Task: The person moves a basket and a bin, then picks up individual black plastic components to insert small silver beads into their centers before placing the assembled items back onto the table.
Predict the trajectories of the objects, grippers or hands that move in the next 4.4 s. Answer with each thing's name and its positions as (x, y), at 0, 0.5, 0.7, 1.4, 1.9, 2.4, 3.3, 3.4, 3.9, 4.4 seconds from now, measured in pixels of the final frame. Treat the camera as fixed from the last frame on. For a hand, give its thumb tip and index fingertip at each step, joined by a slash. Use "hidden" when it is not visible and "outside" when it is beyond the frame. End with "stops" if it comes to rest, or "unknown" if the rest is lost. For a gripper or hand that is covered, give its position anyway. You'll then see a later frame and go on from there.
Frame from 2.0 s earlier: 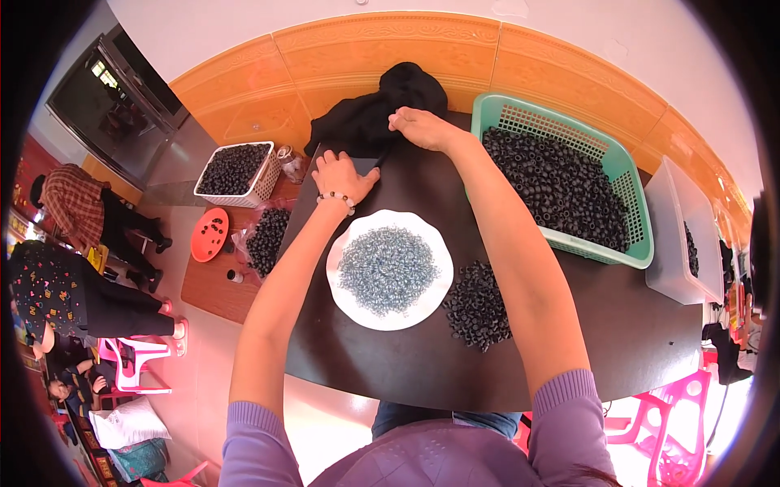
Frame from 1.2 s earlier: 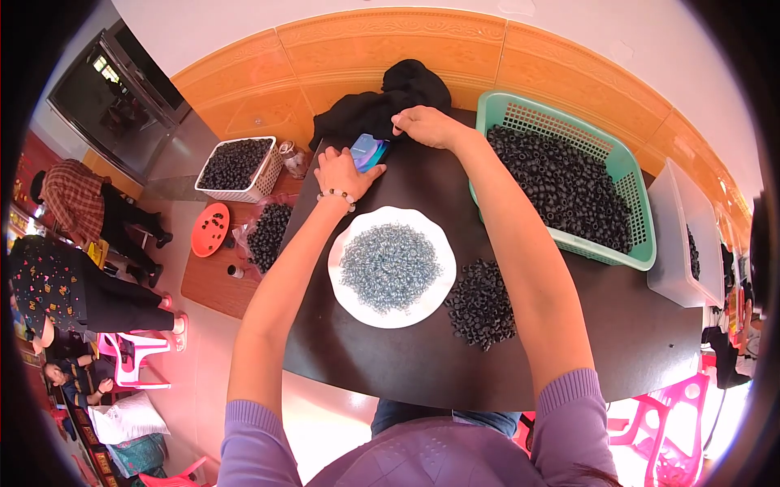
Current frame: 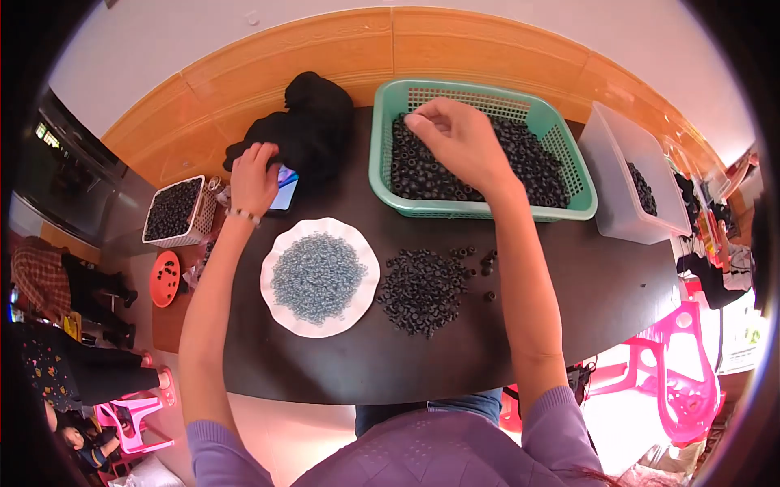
black cloth garment: (299, 129) (294, 146) stops
round black plastic component: hidden (535, 159) (544, 181) (588, 234) (610, 189) (632, 179) hidden hidden hidden hidden
round black plastic component: hidden hidden hidden hidden hidden hidden hidden hidden (431, 365) (417, 382)
left hand: (277, 165)/(276, 153) (277, 213)/(271, 210) (254, 223)/(253, 220) (274, 341)/(273, 335) (280, 341)/(278, 334) (278, 345)/(277, 338) (393, 359)/(397, 347) (407, 350)/(414, 340) (407, 352)/(427, 347) (402, 375)/(422, 370)
right hand: (414, 121)/(420, 122) (531, 166)/(532, 158) (544, 190)/(542, 175) (598, 250)/(573, 217) (618, 198)/(609, 179) (634, 191)/(635, 182) (475, 273)/(472, 260) (476, 278)/(474, 264) (446, 369)/(435, 356) (433, 388)/(421, 378)

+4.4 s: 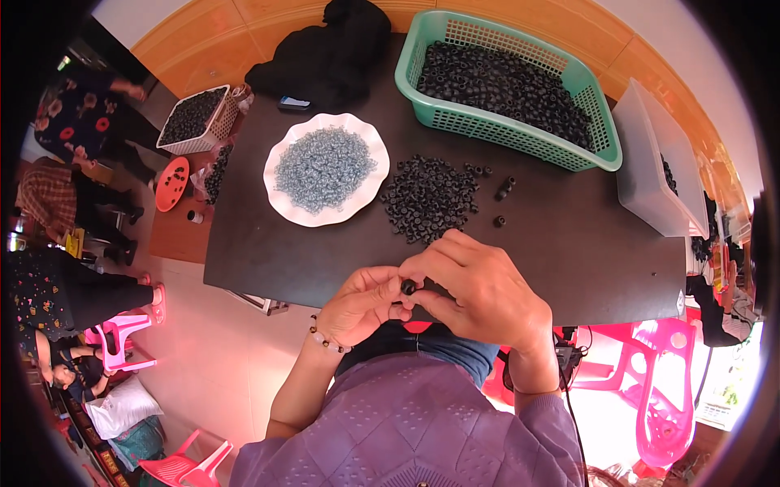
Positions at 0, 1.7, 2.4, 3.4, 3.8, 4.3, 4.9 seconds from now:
round black plastic component: (408, 287) (362, 262) (350, 239) (381, 245) (389, 258) (392, 263) (396, 260)
left hand: (392, 279)/(416, 280) (352, 261)/(368, 261) (336, 242)/(354, 238) (369, 255)/(391, 235) (375, 265)/(397, 248) (382, 270)/(401, 254) (392, 274)/(406, 269)
right hand: (425, 296)/(413, 275) (383, 158)/(381, 156) (360, 151)/(364, 142) (419, 241)/(411, 200) (421, 262)/(399, 227) (432, 257)/(414, 224) (431, 286)/(405, 266)

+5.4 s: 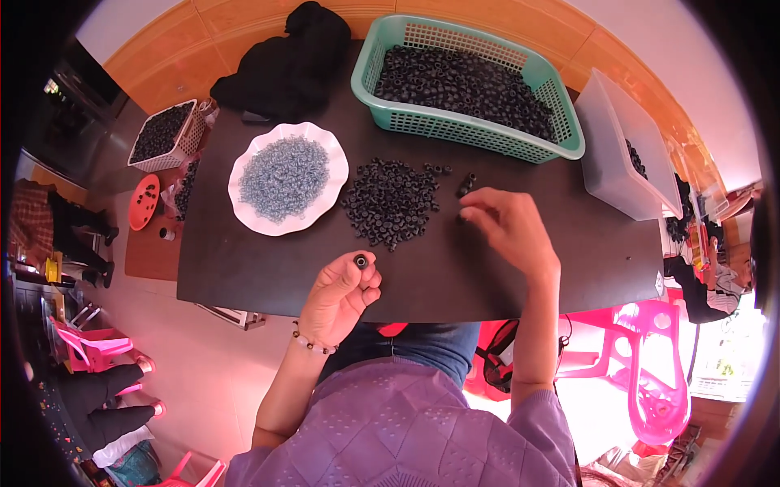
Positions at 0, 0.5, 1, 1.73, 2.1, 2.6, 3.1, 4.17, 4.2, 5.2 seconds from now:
round black plastic component: (361, 261) (363, 262) (375, 261) (361, 262) (364, 261) hidden hidden (362, 264) (363, 264) (374, 246)
small silver spring bead: (361, 261) (364, 262) (375, 261) (361, 262) (364, 259) hidden hidden (363, 264) (365, 264) (374, 246)
right hand: (472, 213)/(470, 201) (437, 225)/(438, 218) (483, 216)/(486, 207) (450, 181)/(441, 175) (441, 184)/(438, 177) (487, 185)/(487, 181) (454, 167)/(450, 161) (428, 202)/(425, 194) (425, 204)/(422, 196) (406, 209)/(408, 200)

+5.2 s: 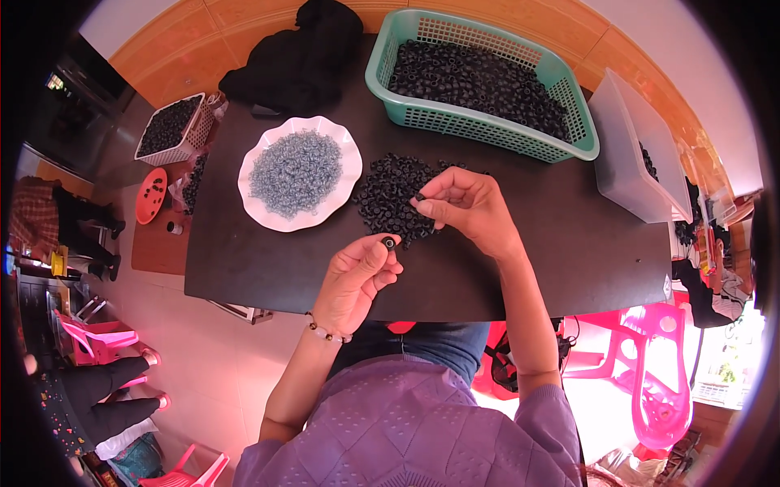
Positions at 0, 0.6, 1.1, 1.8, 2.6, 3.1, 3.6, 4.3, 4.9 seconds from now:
round black plastic component: (389, 243) (396, 247) (407, 266) (408, 273) (418, 293) (422, 299) (423, 316) (429, 330) (554, 128)
small silver spring bead: (389, 243) (397, 247) (409, 265) hidden hidden hidden hidden hidden hidden
small black plastic insert: (419, 197) (426, 236) (426, 262) (417, 273) (425, 294) (427, 298) (429, 318) (433, 331) hidden
left hand: (376, 247)/(393, 240) (382, 251)/(399, 245) (393, 268)/(408, 261) (394, 278)/(407, 263) (412, 292)/(422, 281) (410, 298)/(424, 290) (418, 318)/(422, 308) (423, 332)/(423, 324) (389, 255)/(416, 275)
right hand: (422, 206)/(424, 197) (434, 247)/(435, 225) (433, 276)/(435, 260) (427, 283)/(427, 266) (427, 316)/(410, 273) (427, 323)/(412, 282) (427, 344)/(412, 299) (425, 352)/(419, 311) (552, 143)/(550, 126)

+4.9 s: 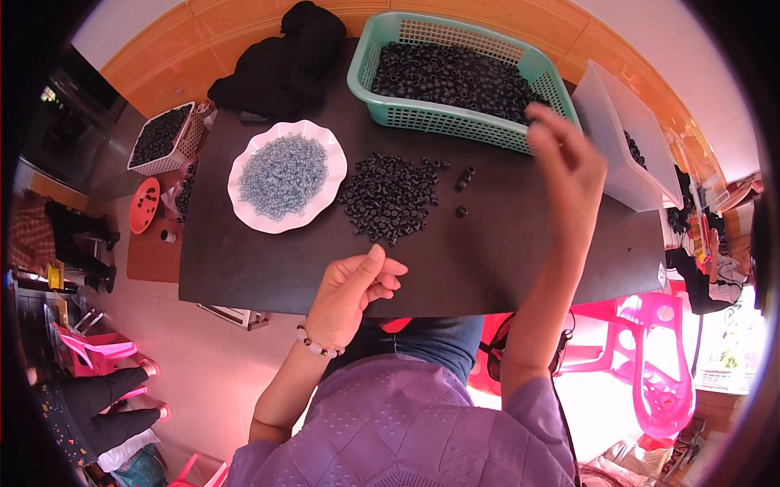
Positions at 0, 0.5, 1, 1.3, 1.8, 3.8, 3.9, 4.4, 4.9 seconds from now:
round black plastic component: (531, 119) (631, 99) (625, 135) hidden hidden hidden hidden hidden hidden
round black plastic component: (466, 179) (466, 179) (466, 179) (466, 179) hidden (373, 271) (372, 271) (366, 268) (342, 264)
left hand: (374, 252)/(402, 271) (352, 253)/(378, 271) (356, 256)/(377, 276) (358, 254)/(372, 279) (360, 262)/(379, 263) (353, 268)/(376, 274) (353, 267)/(375, 273) (347, 265)/(368, 271) (319, 262)/(340, 268)
right hand: (529, 133)/(528, 118) (622, 96)/(631, 96) (630, 136)/(633, 134) (622, 125)/(626, 124) (480, 180)/(472, 167) (445, 230)/(447, 218) (445, 230)/(447, 219) (399, 249)/(403, 239) (312, 188)/(314, 178)

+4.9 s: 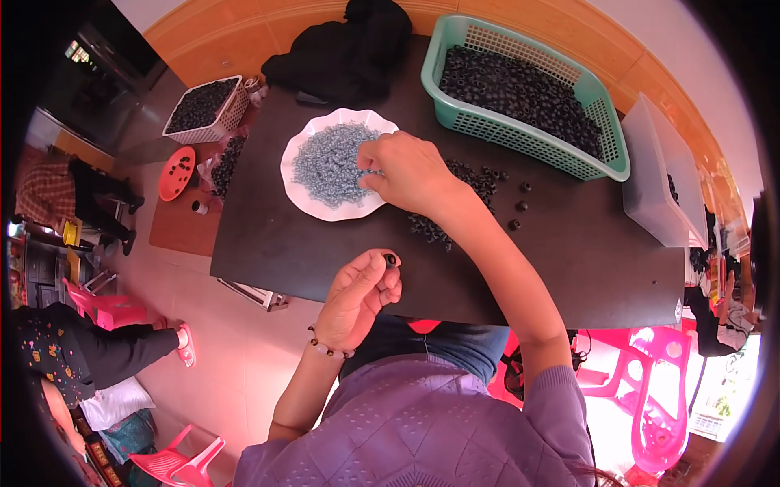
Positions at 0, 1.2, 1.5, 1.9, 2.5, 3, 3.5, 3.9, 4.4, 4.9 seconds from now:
round black plastic component: (390, 259) (334, 189) (343, 166) (333, 165) hidden hidden hidden (441, 251) (446, 273) (448, 271)
small silver spring bead: hidden (358, 150) (350, 149) (367, 169) (395, 202) (423, 215) (450, 228) (470, 239) (464, 276) (465, 275)
left hand: (375, 256)/(394, 264) (320, 191)/(335, 187) (330, 162)/(345, 160) (345, 162)/(342, 165) (383, 209)/(392, 215) (360, 170)/(359, 172) (389, 192)/(397, 198) (433, 251)/(449, 242) (436, 280)/(448, 268) (441, 275)/(462, 259)
right hand: (369, 179)/(372, 169) (367, 145)/(357, 128) (362, 142)/(352, 125) (356, 144)/(354, 126) (406, 193)/(396, 193) (380, 133)/(384, 136) (409, 196)/(404, 189) (478, 246)/(478, 233) (470, 283)/(475, 272) (471, 283)/(475, 272)

